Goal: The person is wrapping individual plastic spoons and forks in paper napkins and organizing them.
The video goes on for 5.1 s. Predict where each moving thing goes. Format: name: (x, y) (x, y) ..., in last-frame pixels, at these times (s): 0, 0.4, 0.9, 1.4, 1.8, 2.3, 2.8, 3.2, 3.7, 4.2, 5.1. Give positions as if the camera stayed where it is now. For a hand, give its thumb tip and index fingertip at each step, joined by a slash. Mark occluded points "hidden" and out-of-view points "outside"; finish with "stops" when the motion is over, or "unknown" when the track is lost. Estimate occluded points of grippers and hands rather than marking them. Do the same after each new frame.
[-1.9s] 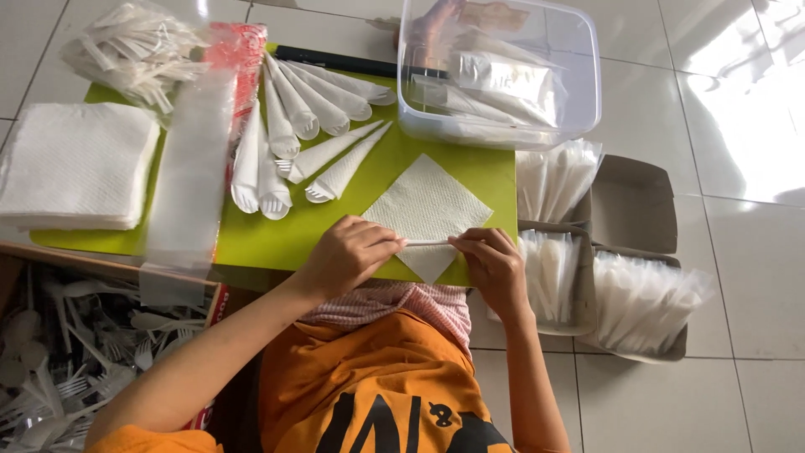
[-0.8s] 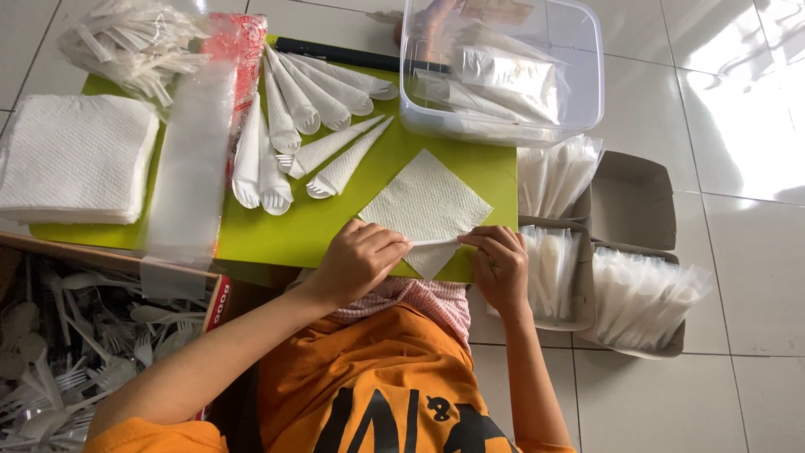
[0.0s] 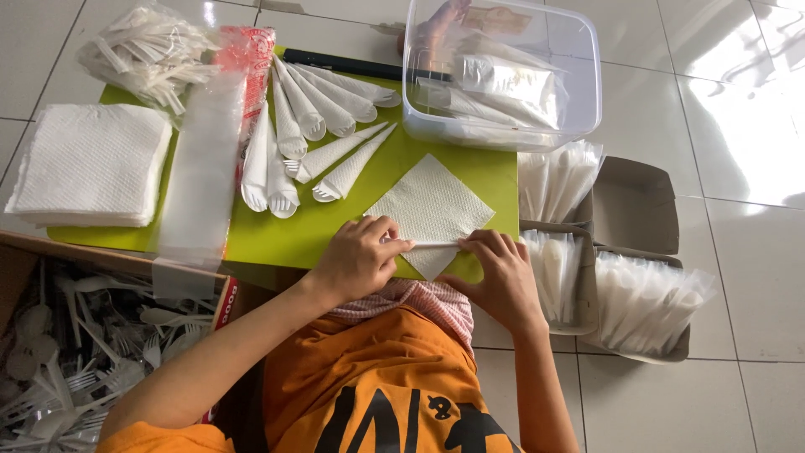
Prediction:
white paper napkin: (430, 214) (430, 214) (429, 214) (426, 205) (424, 202) (422, 207) (420, 204) (419, 206) (416, 206) (409, 207) (416, 219)
left hand: (389, 251)/(402, 248) (386, 250)/(400, 251) (387, 248)/(402, 239) (391, 246)/(403, 240) (389, 249)/(401, 241) (376, 253)/(390, 237) (377, 230)/(378, 227) (386, 238)/(386, 221) (367, 230)/(391, 210) (358, 224)/(371, 206) (372, 231)/(371, 227)
right hand: (442, 278)/(460, 245) (449, 269)/(459, 250) (455, 257)/(462, 248) (426, 232)/(431, 217) (415, 251)/(424, 240) (409, 259)/(419, 238) (426, 242)/(421, 237) (423, 243)/(421, 234) (431, 242)/(423, 229) (431, 242)/(422, 229) (448, 238)/(441, 230)

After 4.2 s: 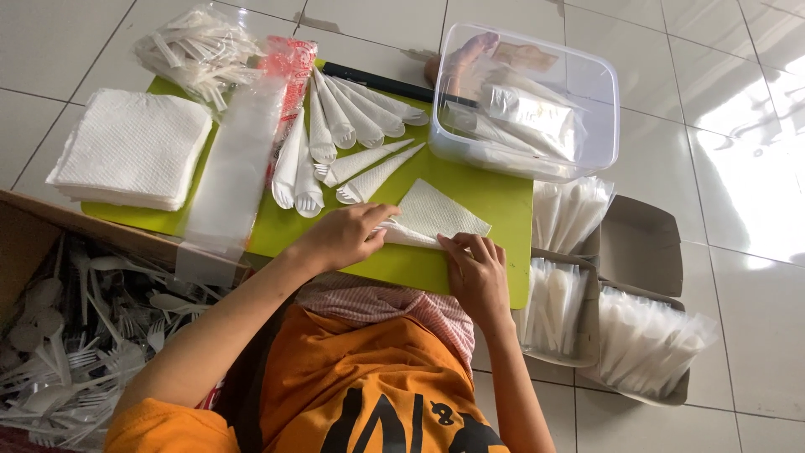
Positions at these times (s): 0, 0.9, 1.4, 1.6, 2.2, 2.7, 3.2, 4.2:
white paper napkin: (431, 219) (437, 231) (440, 226) (435, 227) (432, 232) (429, 237) (426, 232) (421, 234)
left hand: (379, 231)/(393, 215) (393, 238)/(391, 235) (395, 231)/(395, 212) (379, 238)/(392, 218) (387, 231)/(391, 210) (392, 231)/(390, 224) (383, 238)/(391, 229) (386, 228)/(389, 218)
right hand: (448, 254)/(441, 241) (465, 252)/(459, 244) (468, 252)/(464, 247) stops

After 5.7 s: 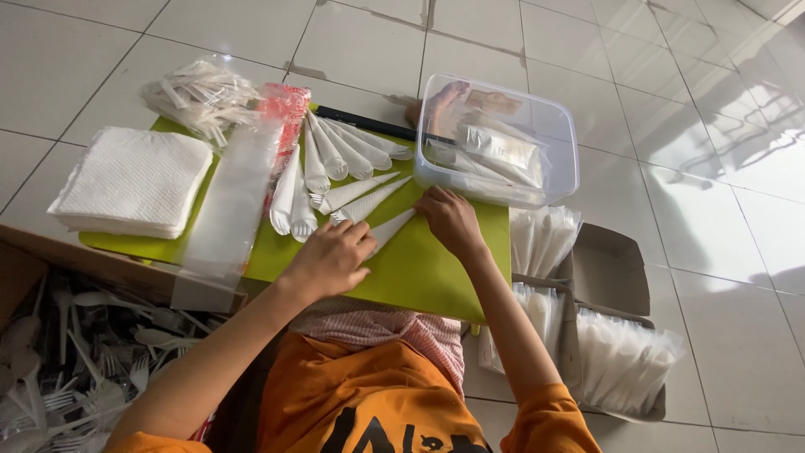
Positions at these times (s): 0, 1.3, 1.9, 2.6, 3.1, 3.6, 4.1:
white paper napkin: (386, 230) (370, 231) (360, 239) stops
white plastic spoon: hidden hidden hidden hidden (85, 360) (123, 349) (121, 349)
left hand: (363, 264)/(366, 246) outside (66, 381)/(38, 377) (97, 351)/(102, 354) (44, 358)/(47, 351) (64, 356)/(73, 356) (112, 375)/(107, 364)
right hand: (416, 205)/(419, 209) (397, 217)/(385, 209) (206, 434)/(211, 421) (172, 362)/(171, 362) (150, 372)/(118, 336) (173, 355)/(178, 347) (171, 355)/(177, 348)

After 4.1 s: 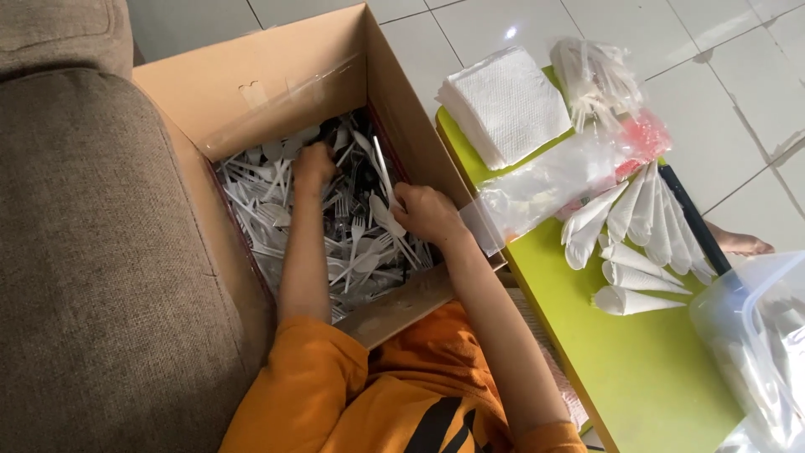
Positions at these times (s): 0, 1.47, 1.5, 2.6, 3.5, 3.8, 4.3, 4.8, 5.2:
white plastic spoon: (384, 172) (409, 140) (408, 140) (430, 129) (383, 167) (403, 156) (429, 121) (742, 233) (784, 272)
white plastic fork: hidden (405, 147) (404, 148) (426, 138) (395, 163) (404, 159) (430, 126) (742, 233) (788, 272)
left hand: (329, 166)/(331, 157) (405, 133)/(407, 123) (406, 132)/(408, 121) (428, 145)/(435, 134) (387, 167)/(398, 160) (392, 160)/(415, 145) (447, 136)/(441, 83) (528, 143)/(541, 84) (495, 154)/(496, 146)
right hand: (399, 209)/(405, 209) (405, 165)/(407, 159) (405, 166)/(408, 160) (425, 160)/(433, 161) (415, 168)/(412, 157) (416, 163)/(420, 162) (444, 170)/(430, 154) (677, 261)/(683, 241) (725, 295)/(732, 275)

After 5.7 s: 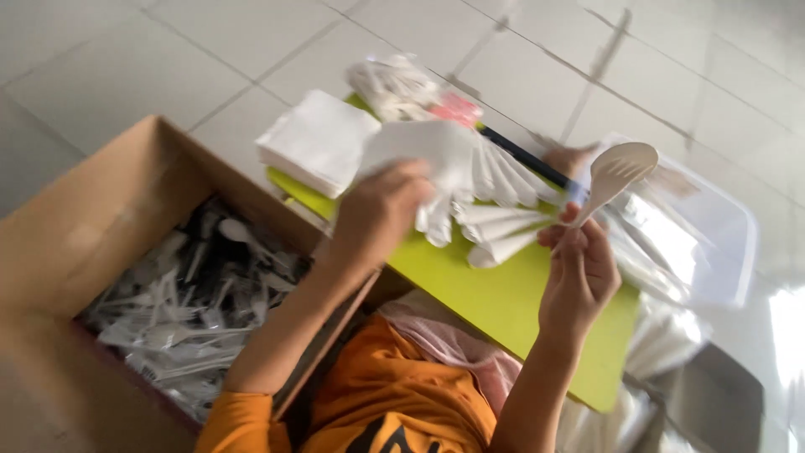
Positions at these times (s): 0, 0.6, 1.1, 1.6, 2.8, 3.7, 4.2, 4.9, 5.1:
white plastic spoon: (601, 191) (640, 321) (547, 304) (537, 311) (524, 307) hidden hidden hidden hidden
white plastic fork: (602, 191) (640, 321) (547, 304) (537, 311) (524, 307) hidden hidden hidden hidden
white paper napkin: (418, 157) (550, 298) (576, 296) (576, 296) (576, 296) (568, 286) (569, 281) (578, 289) (578, 290)
left hand: (418, 194)/(428, 190) (518, 355)/(530, 319) (523, 310)/(545, 293) (515, 307)/(522, 304) (501, 300)/(502, 299) (492, 294)/(505, 299) (491, 287)/(503, 296) (496, 295)/(506, 287) (504, 292)/(501, 289)
right hand: (574, 233)/(576, 208) (640, 350)/(646, 341) (574, 331)/(571, 320) (561, 323)/(553, 318) (577, 353)/(570, 329) (538, 329)/(543, 316) (539, 310)/(542, 299) (544, 329)/(539, 313) (547, 324)/(541, 314)

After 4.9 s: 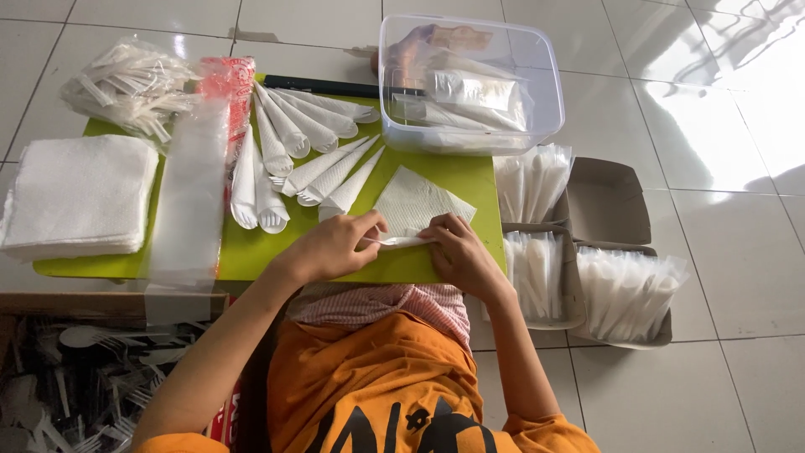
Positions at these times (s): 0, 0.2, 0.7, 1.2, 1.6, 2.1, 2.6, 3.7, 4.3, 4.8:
white paper napkin: (418, 208) (417, 209) (416, 214) (416, 222) (414, 222) (410, 225) (403, 241) (403, 230) (400, 230) (397, 241)
left hand: (373, 247)/(381, 233) (377, 241)/(377, 238) (378, 258)/(380, 225) (370, 240)/(368, 233) (365, 247)/(371, 232) (369, 239)/(373, 222) (365, 238)/(366, 234) (369, 239)/(370, 230) (364, 235)/(362, 233) (368, 259)/(362, 251)
right hand: (433, 250)/(421, 238) (432, 244)/(424, 237) (435, 244)/(427, 234) (445, 241)/(435, 238) (447, 239)/(440, 231) (447, 239)/(442, 231) (455, 239)/(446, 233) (450, 236)/(443, 225) (450, 237)/(444, 227) (442, 226)/(440, 221)

